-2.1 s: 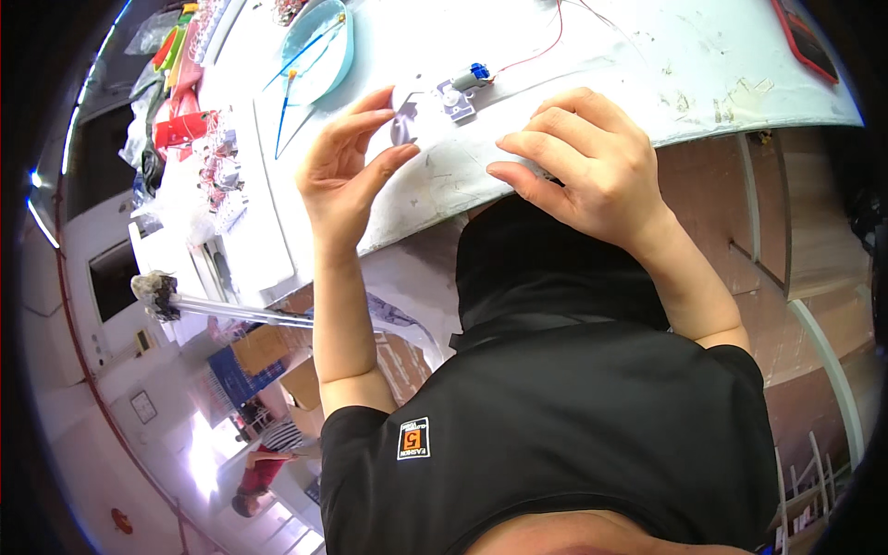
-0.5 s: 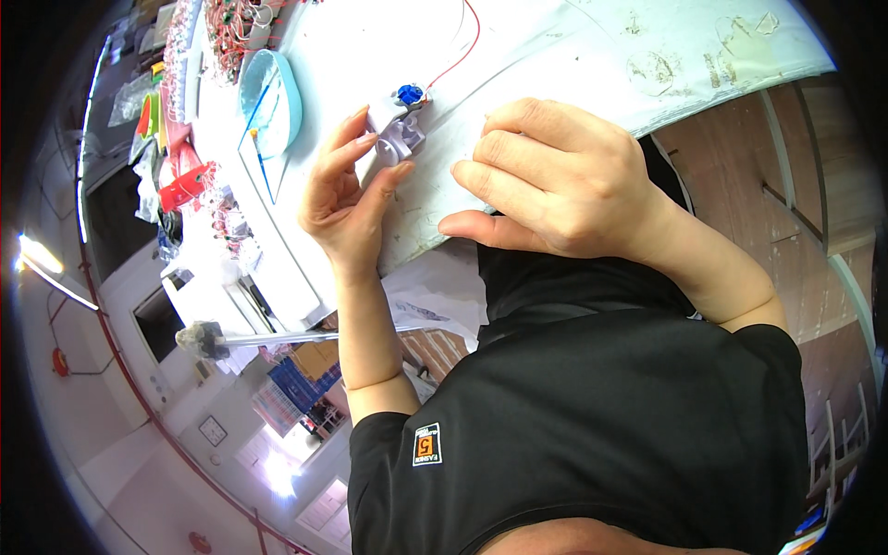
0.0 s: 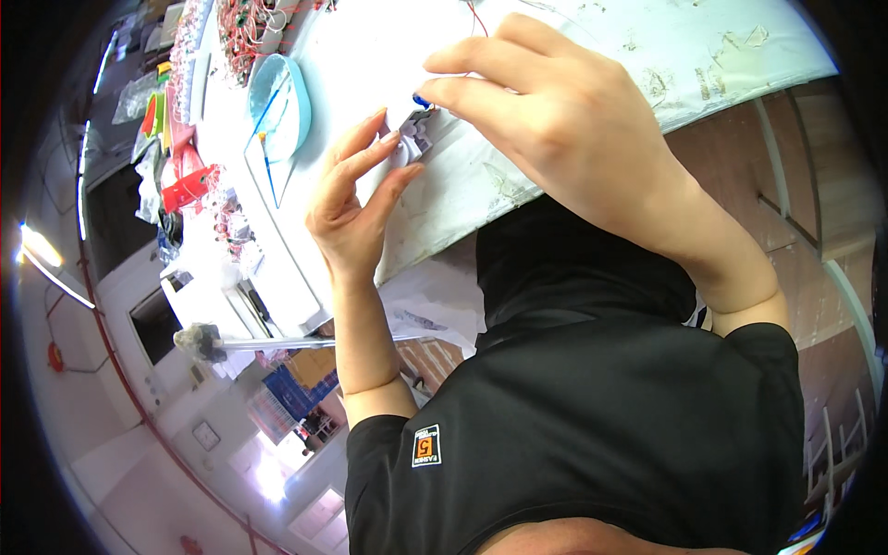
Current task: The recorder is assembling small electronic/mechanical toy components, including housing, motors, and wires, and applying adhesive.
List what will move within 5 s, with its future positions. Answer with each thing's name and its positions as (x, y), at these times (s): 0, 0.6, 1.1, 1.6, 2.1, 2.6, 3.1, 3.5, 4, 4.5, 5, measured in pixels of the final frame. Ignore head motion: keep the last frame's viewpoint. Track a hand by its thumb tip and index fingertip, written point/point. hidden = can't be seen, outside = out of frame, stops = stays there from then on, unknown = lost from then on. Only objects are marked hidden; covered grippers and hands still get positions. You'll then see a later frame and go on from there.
lavender toy gearbox with motor and wires: (412, 133) (421, 131) (416, 140) (430, 121) (423, 122) (439, 119) (424, 115) (358, 176) (343, 178) (347, 198) (330, 197)
left hand: (417, 170)/(392, 134) (419, 165)/(404, 134) (416, 178)/(409, 146) (432, 167)/(432, 150) (426, 150)/(425, 126) (444, 144)/(438, 132) (452, 134)/(408, 105) (376, 192)/(337, 175) (360, 191)/(325, 182) (361, 207)/(327, 199) (345, 214)/(298, 208)
right hand: (476, 112)/(447, 93) (472, 103)/(447, 88) (462, 121)/(414, 102) (488, 117)/(436, 91) (467, 111)/(426, 96) (493, 121)/(440, 91) (425, 89)/(402, 62) (378, 166)/(347, 160) (363, 171)/(332, 166) (369, 180)/(332, 183) (359, 182)/(318, 177)

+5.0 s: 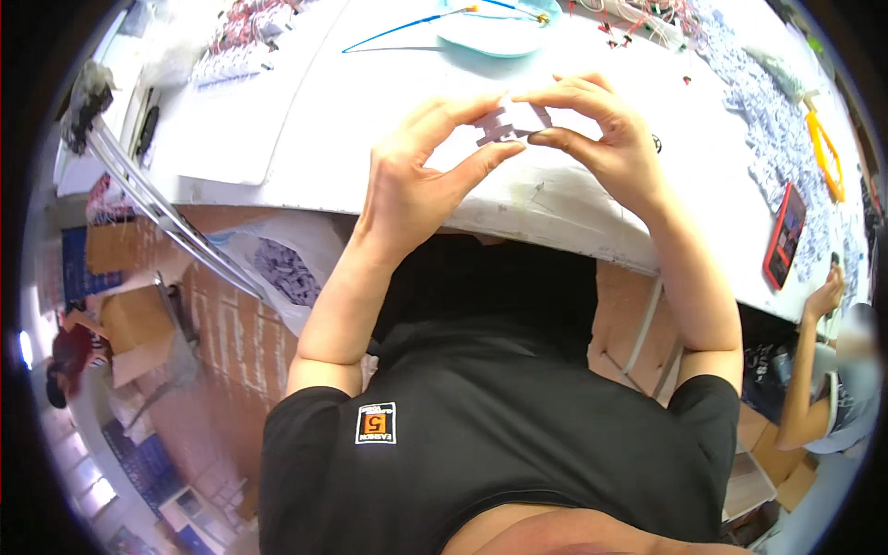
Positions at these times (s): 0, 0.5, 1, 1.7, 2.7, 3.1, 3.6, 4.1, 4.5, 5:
lavender toy gearbox with motor and wires: (511, 122) (521, 121) (510, 114) (520, 122) (521, 107) (370, 61) (285, 66) (248, 50) (202, 43) (212, 41)
left hand: (503, 145)/(493, 96) (475, 148)/(480, 120) (480, 142)/(478, 107) (493, 144)/(492, 103) (489, 160)/(457, 86) (352, 92)/(344, 61) (262, 84)/(263, 63) (221, 66)/(236, 50) (180, 56)/(196, 44) (193, 54)/(205, 47)
right hand: (533, 141)/(521, 101) (536, 144)/(524, 98) (528, 134)/(522, 93) (531, 141)/(529, 105) (537, 122)/(533, 97) (404, 72)/(395, 36) (322, 39)/(320, 32) (369, 140)/(357, 112) (324, 107)/(330, 108) outside

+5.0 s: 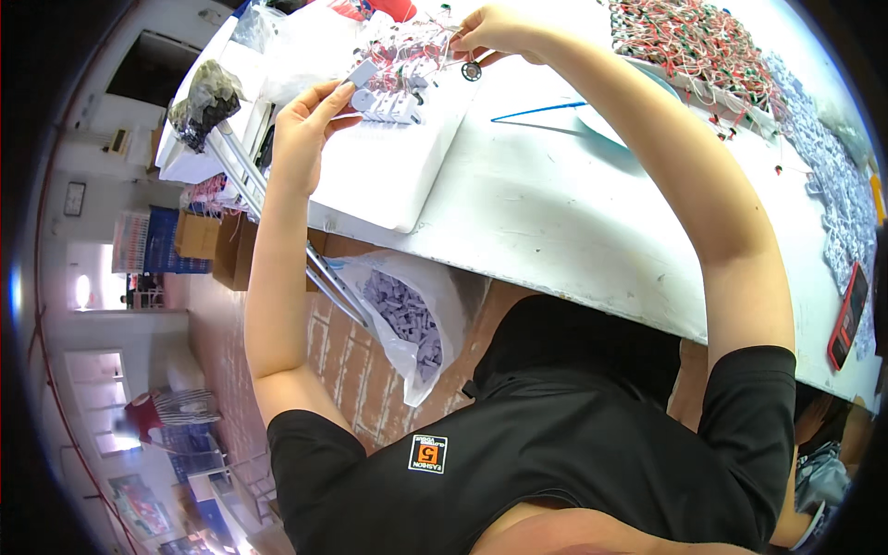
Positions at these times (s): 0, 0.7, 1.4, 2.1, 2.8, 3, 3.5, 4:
lavender toy gearbox with motor and wires: (361, 80) (355, 121) (364, 142) (359, 144) (361, 150) (364, 152) (374, 144) (363, 139)
left hand: (343, 89)/(353, 84) (343, 131)/(345, 120) (355, 155)/(354, 142) (350, 159)/(348, 144) (353, 164)/(352, 151) (356, 166)/(355, 152) (366, 158)/(364, 144) (356, 152)/(354, 141)
right hand: (449, 51)/(447, 54) (447, 92)/(438, 88) (446, 99)/(433, 91) (456, 93)/(453, 90) (439, 90)/(430, 86) (440, 89)/(431, 86) (440, 96)/(434, 96) (419, 77)/(401, 76)

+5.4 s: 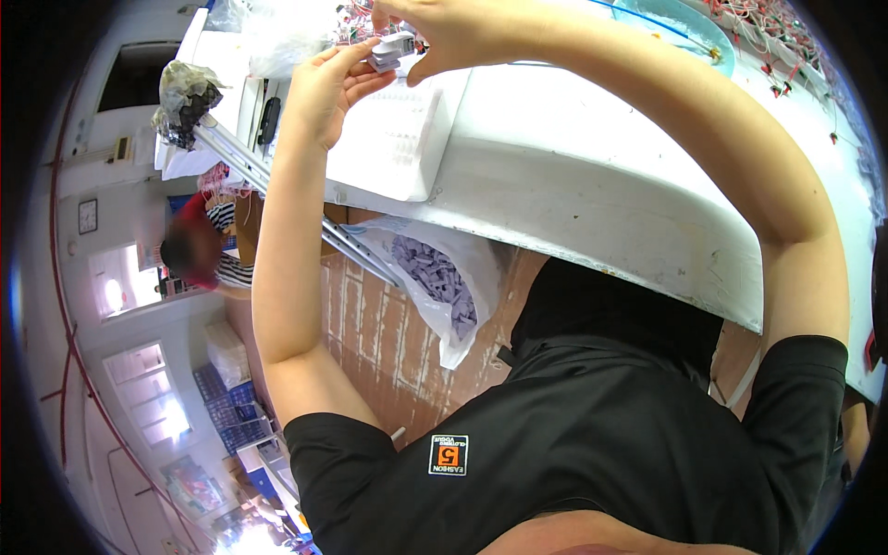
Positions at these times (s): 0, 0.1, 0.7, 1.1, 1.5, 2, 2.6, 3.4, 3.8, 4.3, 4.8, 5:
lavender toy gearbox with motor and wires: (393, 50) (394, 52) (384, 39) (397, 39) (412, 38) (394, 42) (387, 51) (406, 56) (417, 52) stops
left hand: (371, 42)/(383, 44) (367, 41)/(382, 48) (366, 55)/(363, 50) (402, 53)/(392, 41) (413, 53)/(392, 50) (385, 56)/(372, 47) (386, 63)/(367, 54) (418, 59)/(395, 61) (427, 59)/(406, 60) (439, 54)/(407, 47) (431, 63)/(411, 51) (433, 60)/(416, 48)
right hand: (434, 70)/(412, 11) (393, 70)/(382, 14) (408, 37)/(396, 25) (404, 41)/(405, 30) outside (436, 33)/(411, 16) (421, 40)/(428, 28) (422, 26)/(436, 16) (430, 26)/(435, 18) (526, 77)/(512, 52) (628, 291)/(622, 284) (625, 290)/(622, 278)

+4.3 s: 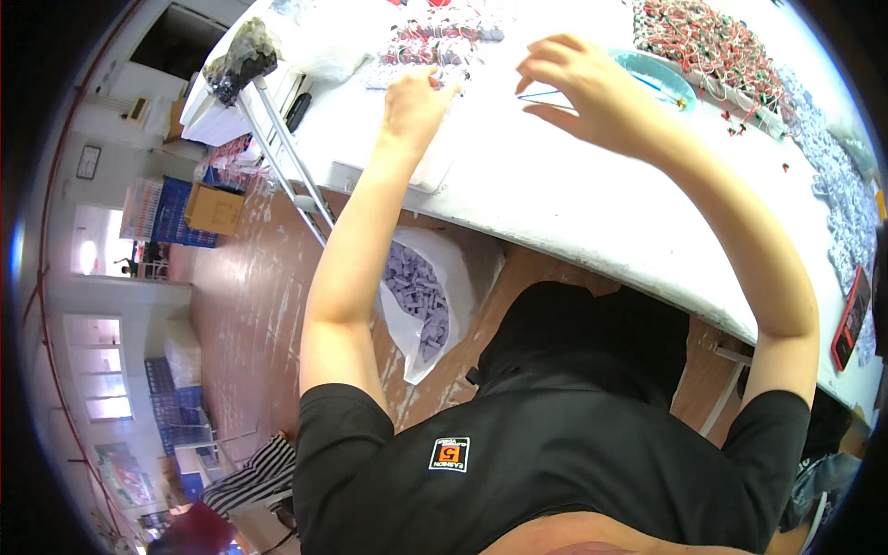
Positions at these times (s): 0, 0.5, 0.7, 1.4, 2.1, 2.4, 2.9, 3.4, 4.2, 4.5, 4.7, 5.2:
lavender plastic housing half: hidden hidden hidden hidden hidden hidden hidden hidden (832, 254) (829, 248) (830, 246) (795, 220)
lavender plastic housing half: hidden hidden hidden hidden hidden hidden hidden hidden (844, 268) (842, 265) (844, 264) (811, 238)
left hand: (463, 86)/(438, 75) (455, 92)/(441, 79) (457, 90)/(445, 77) (454, 90)/(443, 84) (346, 90)/(339, 79) (560, 209)/(569, 192) (710, 240)/(714, 238) (710, 233)/(717, 232) (706, 225)/(713, 222) stops
right hand: (531, 105)/(525, 85) (597, 281)/(593, 268) (594, 284)/(592, 269) (599, 286)/(596, 268) (671, 290)/(673, 274) (728, 264)/(733, 252) (843, 227)/(842, 218) (779, 186)/(780, 173) (832, 290)/(831, 263) (827, 275)/(829, 255) (827, 273)/(832, 256) (790, 244)/(795, 233)

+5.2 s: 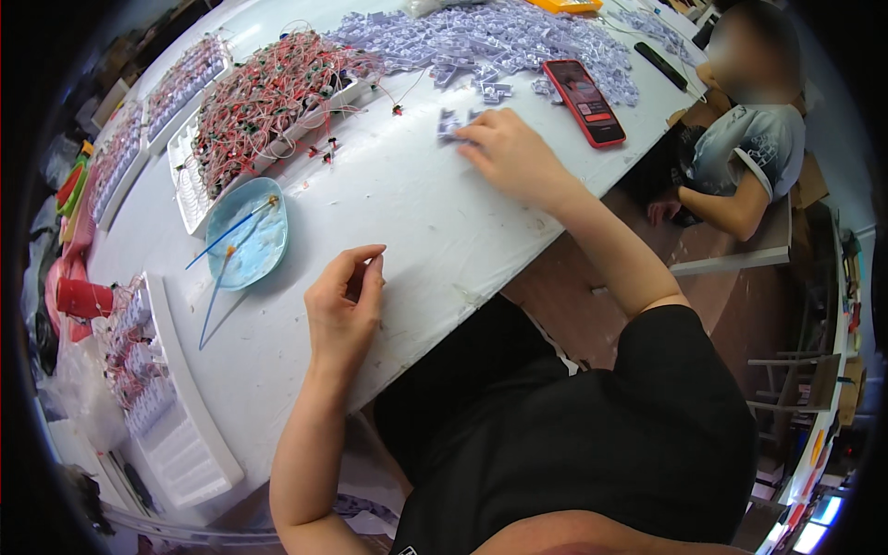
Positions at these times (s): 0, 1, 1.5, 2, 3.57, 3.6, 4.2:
lavender plastic housing half: (450, 126) (417, 242) stops
lavender plastic housing half: (477, 117) (375, 203) stops
left hand: (376, 263)/(379, 251) (371, 264)/(371, 253) (360, 264)/(359, 253) (359, 196)/(357, 171) (289, 200)/(284, 169) (243, 175)/(238, 151) (194, 147)/(193, 144)
right hand: (464, 150)/(459, 135) (393, 152)/(371, 102) (412, 162)/(385, 132) (479, 145)/(466, 114) (389, 190)/(363, 176) (391, 184)/(366, 169) (404, 159)/(378, 137)

